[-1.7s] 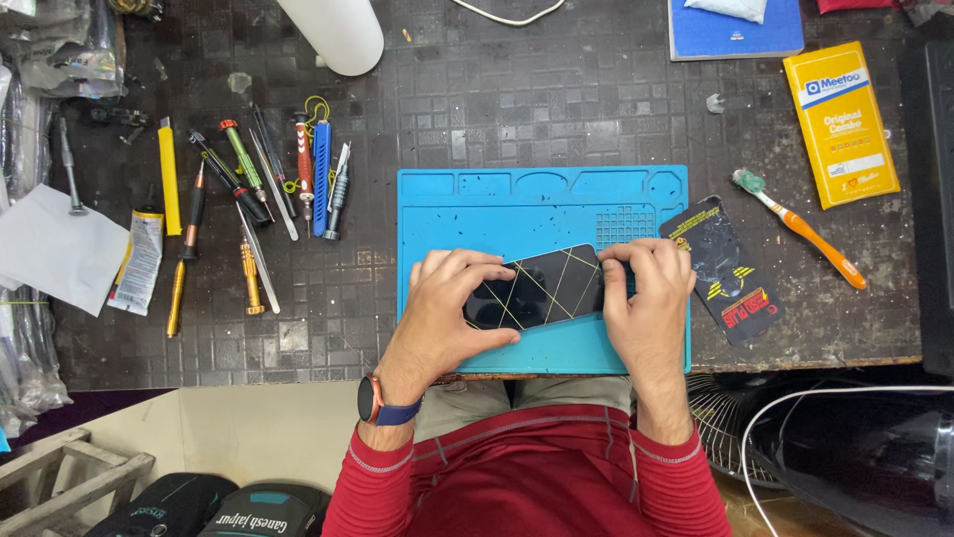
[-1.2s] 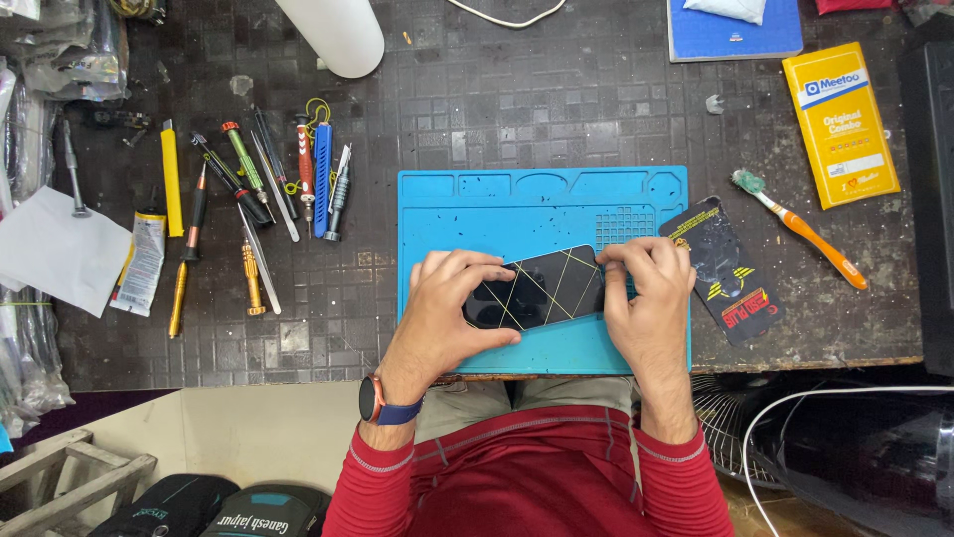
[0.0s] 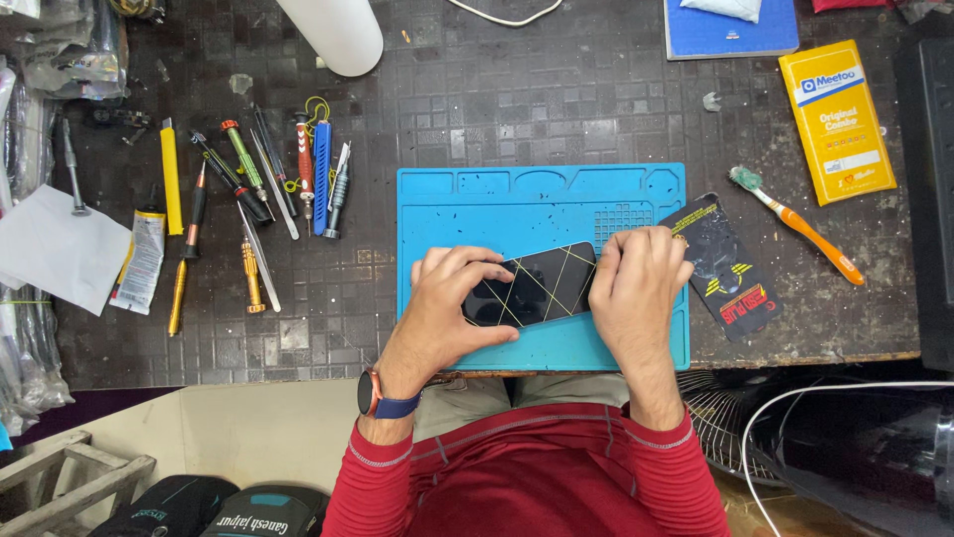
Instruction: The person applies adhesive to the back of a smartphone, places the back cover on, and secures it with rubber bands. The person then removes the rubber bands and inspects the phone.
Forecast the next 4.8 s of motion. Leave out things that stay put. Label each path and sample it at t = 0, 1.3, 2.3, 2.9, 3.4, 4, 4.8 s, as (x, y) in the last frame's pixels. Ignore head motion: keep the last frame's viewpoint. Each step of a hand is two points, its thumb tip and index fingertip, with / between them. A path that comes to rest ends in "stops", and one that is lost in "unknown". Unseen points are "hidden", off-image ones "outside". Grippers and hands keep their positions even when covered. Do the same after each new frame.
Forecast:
lavender POCO smartphone with yellow rubber bands: (531, 288) (524, 295) (524, 295) (524, 295) (524, 295) (517, 302) (523, 234)
black printed screen protector sheet with pale back: (721, 267) (721, 267) (711, 266) (689, 287) (877, 126) stops
left hand: (512, 339)/(508, 281) (471, 195)/(464, 168) (469, 196)/(464, 176) (468, 193)/(463, 174) (467, 186)/(463, 171) (461, 172)/(455, 161) (493, 237)/(491, 224)
right hand: (610, 249)/(614, 248) (602, 245)/(608, 258) (681, 300)/(756, 272) (700, 346)/(711, 321) (765, 282)/(841, 243) (542, 334)/(534, 259) (544, 275)/(550, 237)

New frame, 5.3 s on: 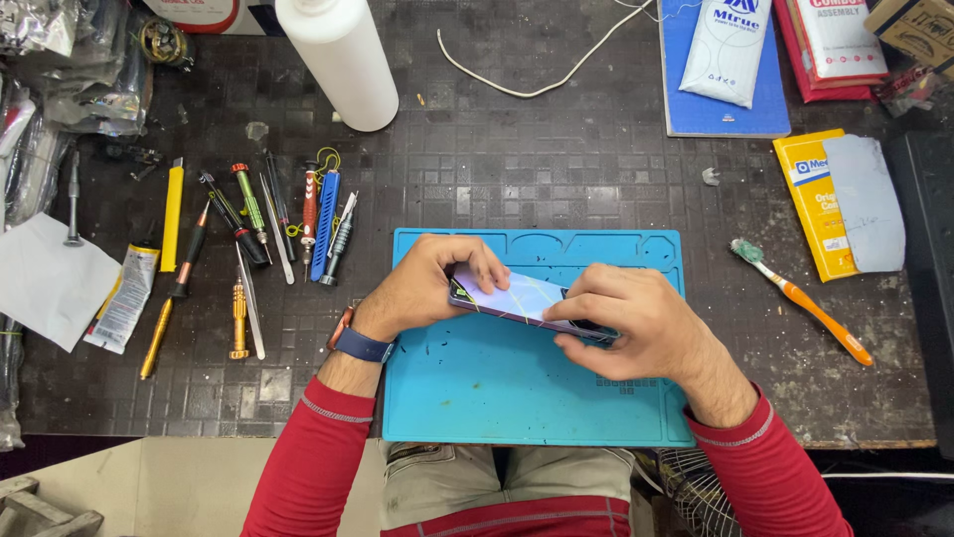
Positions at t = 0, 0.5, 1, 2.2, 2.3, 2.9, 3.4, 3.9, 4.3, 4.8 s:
lavender POCO smartphone with yellow rubber bands: (529, 303) (530, 303) (532, 306) (555, 307) (555, 307) (552, 307) (549, 310) (558, 315) (550, 321) (547, 318)
left hand: (496, 310)/(483, 290) (495, 313)/(483, 290) (504, 322)/(485, 296) (513, 327)/(505, 303) (512, 326)/(504, 302) (516, 327)/(499, 302) (521, 309)/(518, 306) (504, 308)/(506, 284) (502, 318)/(512, 297) (517, 317)/(532, 297)
right hand: (566, 339)/(553, 315) (568, 340)/(532, 316) (540, 335)/(522, 315) (525, 337)/(525, 323) (524, 336)/(523, 320) (529, 350)/(538, 334) (563, 304)/(572, 280) (582, 322)/(584, 308) (584, 327)/(574, 313) (567, 326)/(560, 303)

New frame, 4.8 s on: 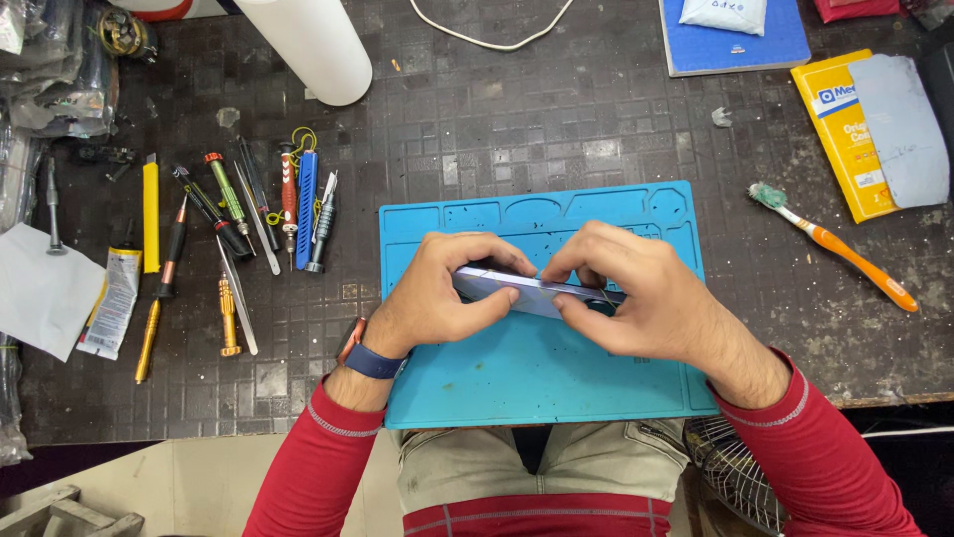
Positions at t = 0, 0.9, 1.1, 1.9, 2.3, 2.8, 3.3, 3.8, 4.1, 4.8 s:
right hand: (564, 301)/(554, 276) (578, 306)/(552, 282) (581, 304)/(557, 279) (581, 307)/(570, 287) (582, 306)/(577, 294) (581, 303)/(581, 285) (623, 278)/(612, 263) (616, 308)/(599, 287) (623, 302)/(602, 288) (620, 302)/(597, 288)

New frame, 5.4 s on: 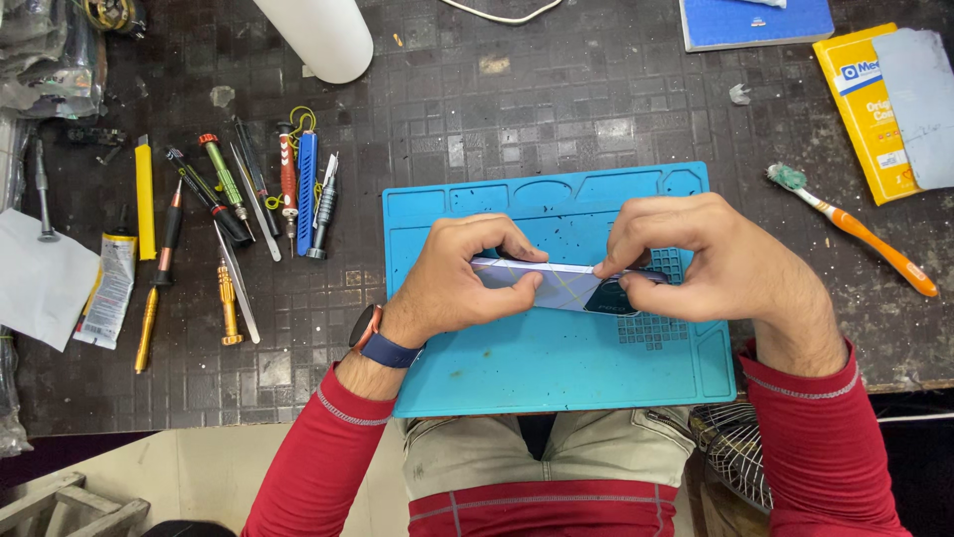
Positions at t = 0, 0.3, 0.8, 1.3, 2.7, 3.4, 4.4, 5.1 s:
left hand: (533, 280)/(530, 262) (533, 280)/(530, 262) (535, 280)/(531, 262) (533, 280)/(530, 262) (534, 284)/(528, 265) (535, 288)/(527, 267) (533, 289)/(526, 268) (534, 261)/(533, 243)
right hand: (633, 287)/(609, 277) (632, 286)/(612, 271) (633, 289)/(628, 273) (629, 290)/(618, 271) (624, 290)/(587, 276) (610, 301)/(576, 278) (603, 299)/(579, 279) (598, 262)/(590, 233)

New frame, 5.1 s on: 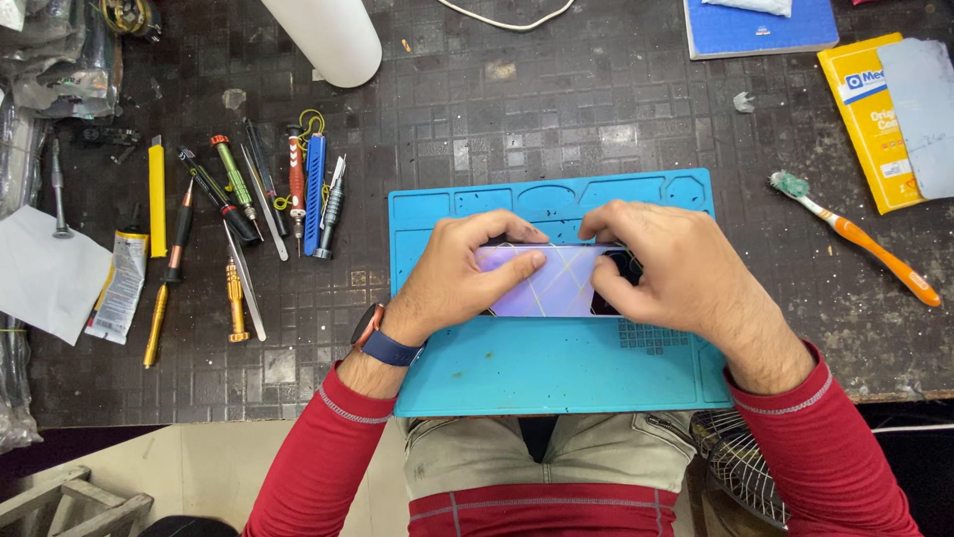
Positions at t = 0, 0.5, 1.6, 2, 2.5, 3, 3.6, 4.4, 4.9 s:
lavender POCO smartphone with yellow rubber bands: (558, 282) (541, 233) (532, 223) (533, 227) (536, 237) (537, 245) stops
left hand: (537, 260)/(537, 243) (493, 210)/(501, 182) (471, 202)/(474, 193) (470, 207)/(481, 201) (468, 202)/(493, 211) (471, 206)/(498, 216) (469, 200)/(498, 216) (468, 199)/(499, 215) (468, 213)/(499, 221)
right hand: (600, 262)/(593, 233) (629, 199)/(648, 146) (602, 238)/(611, 187) (597, 244)/(614, 196) (596, 262)/(616, 211) (601, 285)/(623, 243) (601, 276)/(617, 246) (603, 283)/(635, 233) (604, 285)/(637, 234)

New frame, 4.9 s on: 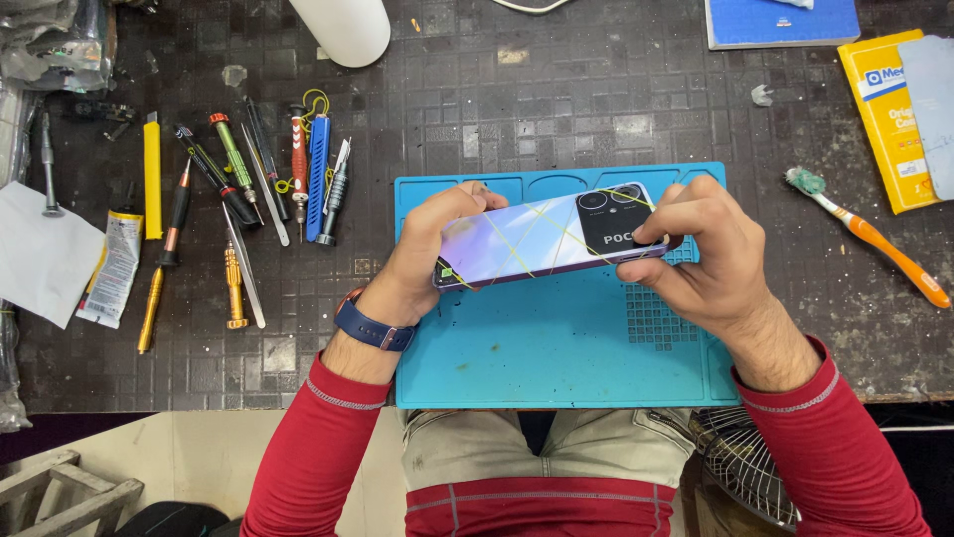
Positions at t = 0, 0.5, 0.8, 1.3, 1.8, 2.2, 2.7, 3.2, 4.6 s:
lavender POCO smartphone with yellow rubber bands: (547, 236) (559, 244) (579, 203) (575, 232) (572, 250) (570, 255) (573, 254) (572, 254) (580, 276)
left hand: (475, 200)/(505, 210) (507, 222)/(504, 202) (519, 228)/(512, 186) (525, 235)/(523, 204) (539, 260)/(544, 242) (550, 269)/(550, 238) (553, 270)/(546, 244) (553, 272)/(562, 246) (544, 280)/(551, 258)
right hand: (614, 279)/(651, 227) (633, 234)/(649, 206) (625, 219)/(660, 139) (618, 233)/(646, 206) (601, 256)/(612, 231) (586, 267)/(597, 234) (587, 270)/(584, 239) (584, 269)/(585, 239) outside/(732, 480)

